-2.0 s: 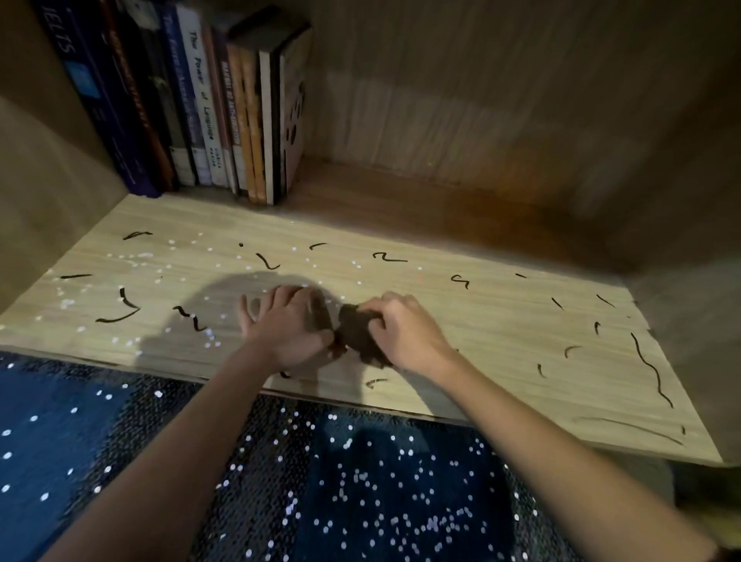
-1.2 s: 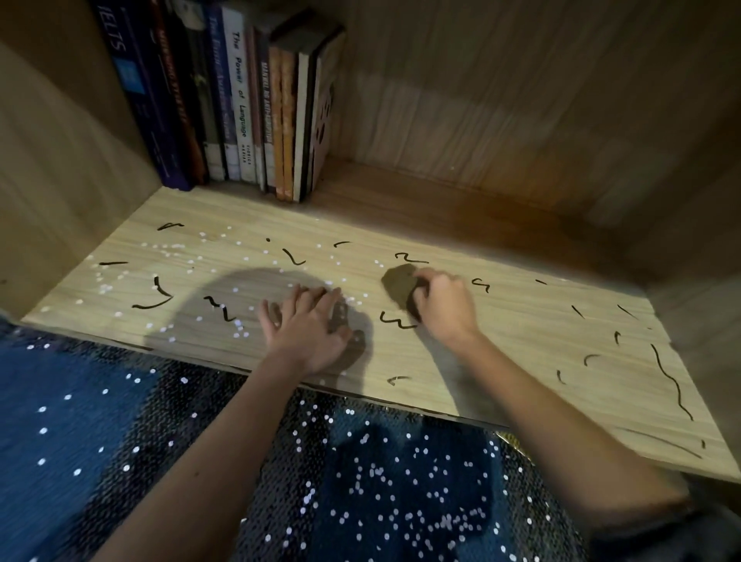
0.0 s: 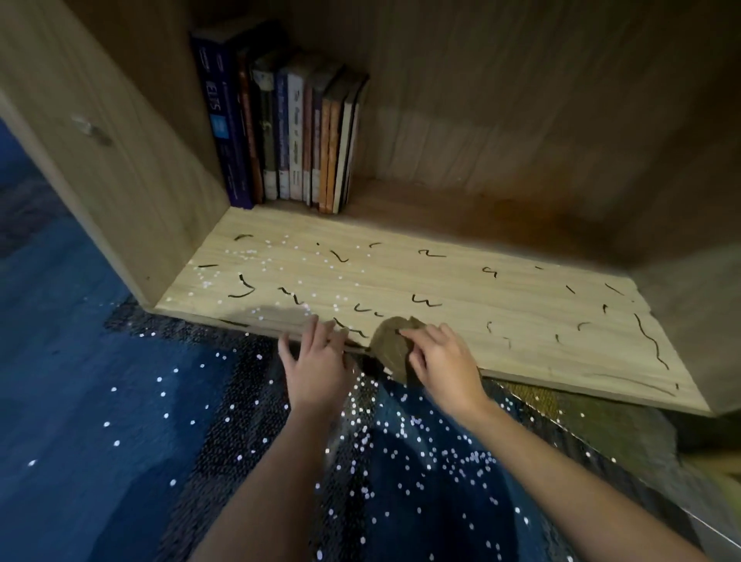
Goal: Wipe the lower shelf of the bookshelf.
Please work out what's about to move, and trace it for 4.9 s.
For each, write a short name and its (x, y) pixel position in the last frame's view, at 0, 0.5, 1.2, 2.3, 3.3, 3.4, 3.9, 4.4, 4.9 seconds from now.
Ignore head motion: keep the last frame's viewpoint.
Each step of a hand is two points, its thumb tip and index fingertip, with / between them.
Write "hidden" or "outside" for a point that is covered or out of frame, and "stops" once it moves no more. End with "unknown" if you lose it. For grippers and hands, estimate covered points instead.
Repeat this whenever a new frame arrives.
olive-brown cleaning cloth: (394, 345) (395, 351) (385, 404) (375, 316) (353, 238) (336, 259) (353, 222) (339, 291) (315, 355)
left hand: (343, 345)/(347, 315) (333, 353)/(330, 321) (329, 357)/(330, 326) (329, 304)/(326, 311) (297, 276)/(306, 259) (302, 278)/(310, 265) (295, 274)/(303, 266) (282, 295)/(291, 286) (258, 334)/(276, 303)
right hand: (413, 352)/(400, 330) (411, 350)/(397, 337) (400, 382)/(387, 370) (395, 344)/(385, 305) (368, 243)/(350, 232) (351, 266)/(332, 262) (361, 231)/(344, 222) (374, 290)/(345, 279) (352, 361)/(317, 340)

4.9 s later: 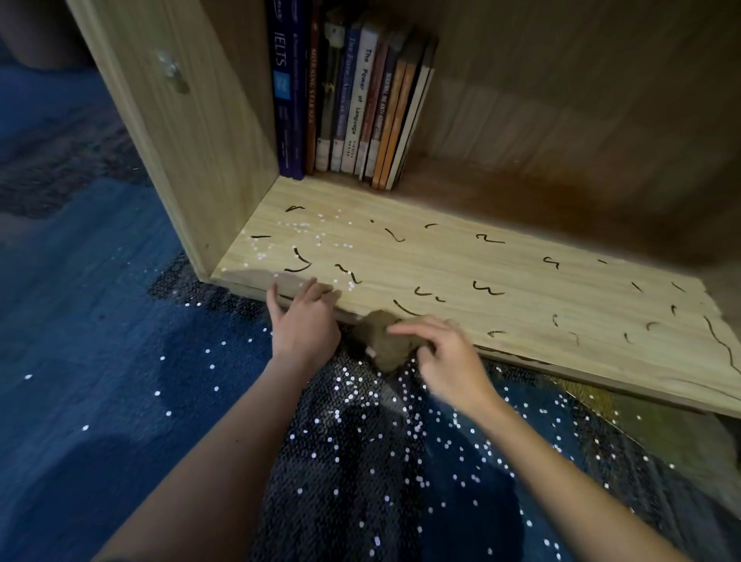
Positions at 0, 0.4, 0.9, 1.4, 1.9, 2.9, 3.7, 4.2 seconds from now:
olive-brown cleaning cloth: (386, 340) (371, 341) (374, 335) (322, 320) (303, 338) (350, 283) (338, 211) (278, 267)
left hand: (321, 313)/(337, 282) (324, 326)/(339, 286) (310, 318)/(325, 283) (275, 322)/(269, 274) (260, 315)/(268, 275) (296, 286)/(299, 261) (313, 292)/(251, 229) (258, 314)/(241, 268)
right hand: (424, 348)/(388, 324) (404, 350)/(371, 325) (410, 355)/(381, 317) (357, 322)/(321, 310) (334, 335)/(300, 320) (373, 307)/(354, 278) (355, 220)/(346, 192) (305, 272)/(274, 272)

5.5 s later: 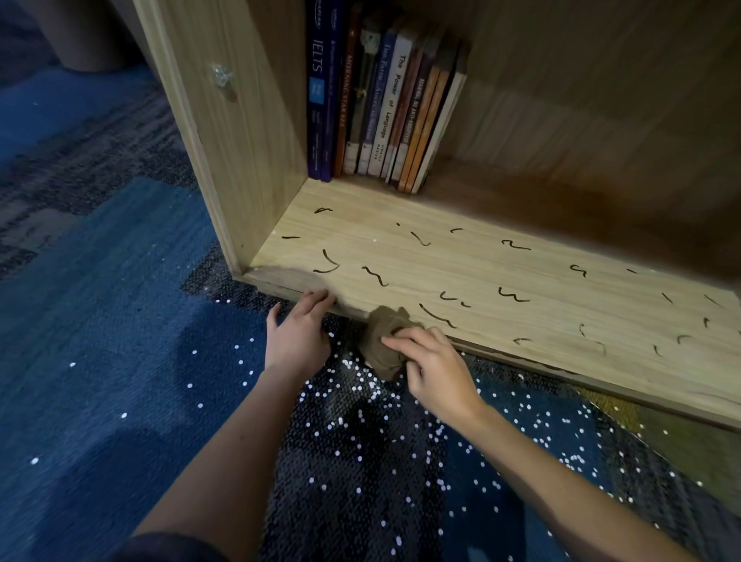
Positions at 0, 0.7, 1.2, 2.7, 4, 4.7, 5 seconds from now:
olive-brown cleaning cloth: (384, 341) (387, 272) (359, 287) (294, 207) (316, 302) (292, 309) (339, 306)
left hand: (316, 329)/(330, 285) (308, 301)/(311, 276) (318, 292)/(310, 279) (291, 226)/(298, 206) (311, 302)/(324, 271) (295, 300)/(301, 280) (338, 311)/(336, 275)
right hand: (415, 360)/(387, 336) (415, 284)/(394, 256) (386, 296)/(357, 288) (374, 258)/(362, 243) (376, 331)/(354, 298) (377, 333)/(356, 301) (353, 289)/(345, 296)

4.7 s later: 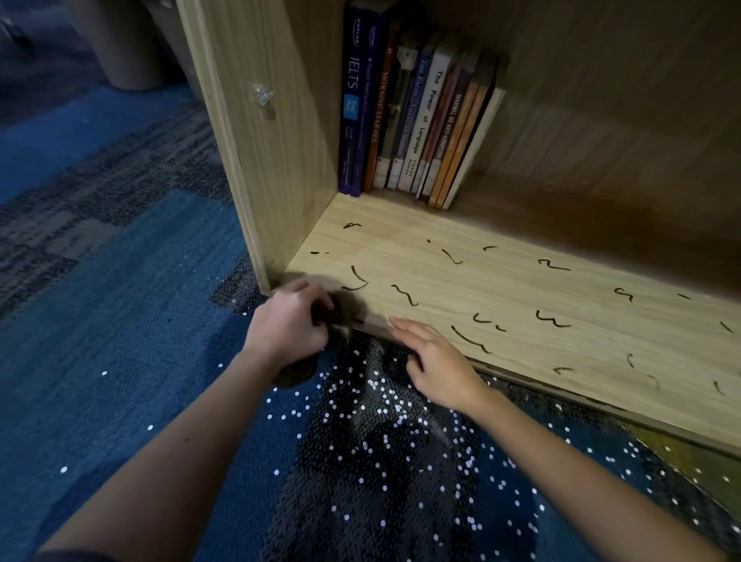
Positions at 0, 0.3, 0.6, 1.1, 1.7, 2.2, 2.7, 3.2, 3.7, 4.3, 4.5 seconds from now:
olive-brown cleaning cloth: (321, 328) (368, 327) (398, 357) (410, 376) (371, 311) (361, 318) (403, 308) (396, 330) (398, 310) (366, 311) (386, 324)
left hand: (323, 319)/(330, 298) (367, 332)/(367, 294) (326, 321)/(335, 316) (328, 322)/(345, 311) (330, 311)/(327, 292) (325, 307)/(331, 291) (348, 304)/(318, 270) (348, 302)/(318, 269) (346, 302)/(319, 270) (338, 303)/(320, 273) (335, 301)/(322, 274)
right hand: (407, 355)/(384, 320) (385, 311)/(374, 316) (403, 342)/(409, 356) (405, 351)/(410, 363) (388, 267)/(382, 258) (377, 338)/(365, 293) (426, 317)/(401, 281) (401, 345)/(389, 303) (402, 321)/(397, 283) (387, 307)/(359, 288) (409, 326)/(381, 300)

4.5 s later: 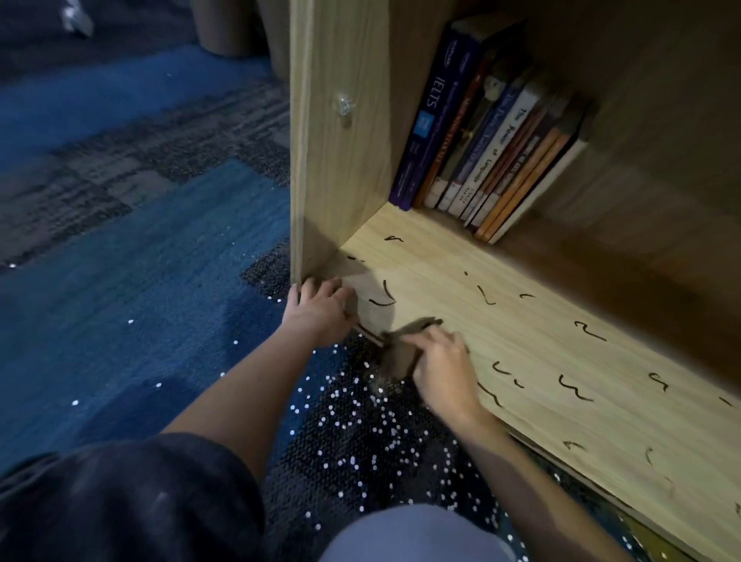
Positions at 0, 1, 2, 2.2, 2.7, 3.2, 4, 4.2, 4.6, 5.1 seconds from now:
olive-brown cleaning cloth: (404, 348) (389, 315) (386, 285) (394, 268) (346, 268) (374, 263) (349, 268) (344, 300) (383, 317) (438, 264)
left hand: (360, 312)/(353, 281) (363, 316)/(357, 286) (362, 318)/(355, 282) (349, 306)/(348, 279) (313, 316)/(329, 273) (313, 315)/(331, 274) (279, 319)/(297, 269) (289, 334)/(312, 293) (352, 295)/(358, 274) (384, 295)/(379, 255)
right hand: (426, 356)/(405, 323) (388, 321)/(384, 304) (383, 294)/(375, 273) (394, 275)/(387, 251) (351, 286)/(338, 266) (378, 275)/(365, 252) (347, 272)/(337, 255) (338, 304)/(328, 279) (382, 330)/(374, 298) (437, 273)/(433, 253)

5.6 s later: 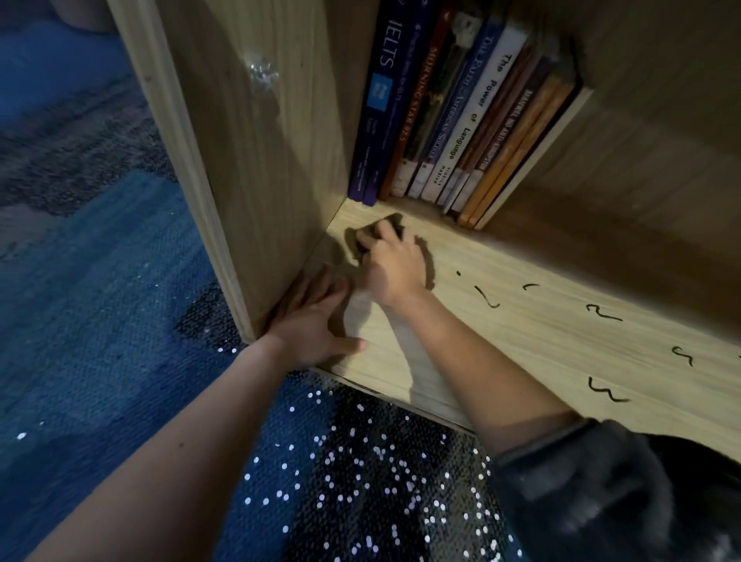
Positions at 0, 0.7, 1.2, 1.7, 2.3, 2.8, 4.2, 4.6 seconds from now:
olive-brown cleaning cloth: (376, 241) (370, 252) (369, 263) (343, 240) (318, 381) (375, 399) (429, 317) (503, 335)
left hand: (372, 340)/(353, 266) (372, 336)/(353, 265) (370, 335)/(348, 263) (337, 316)/(335, 281) (256, 394)/(270, 355) (288, 398)/(317, 340) (399, 353)/(376, 260) (431, 344)/(408, 269)
right hand: (367, 260)/(358, 236) (365, 272)/(351, 250) (375, 272)/(346, 252) (345, 253)/(333, 233) (331, 395)/(286, 382) (380, 414)/(357, 380) (439, 334)/(419, 304) (500, 350)/(488, 332)

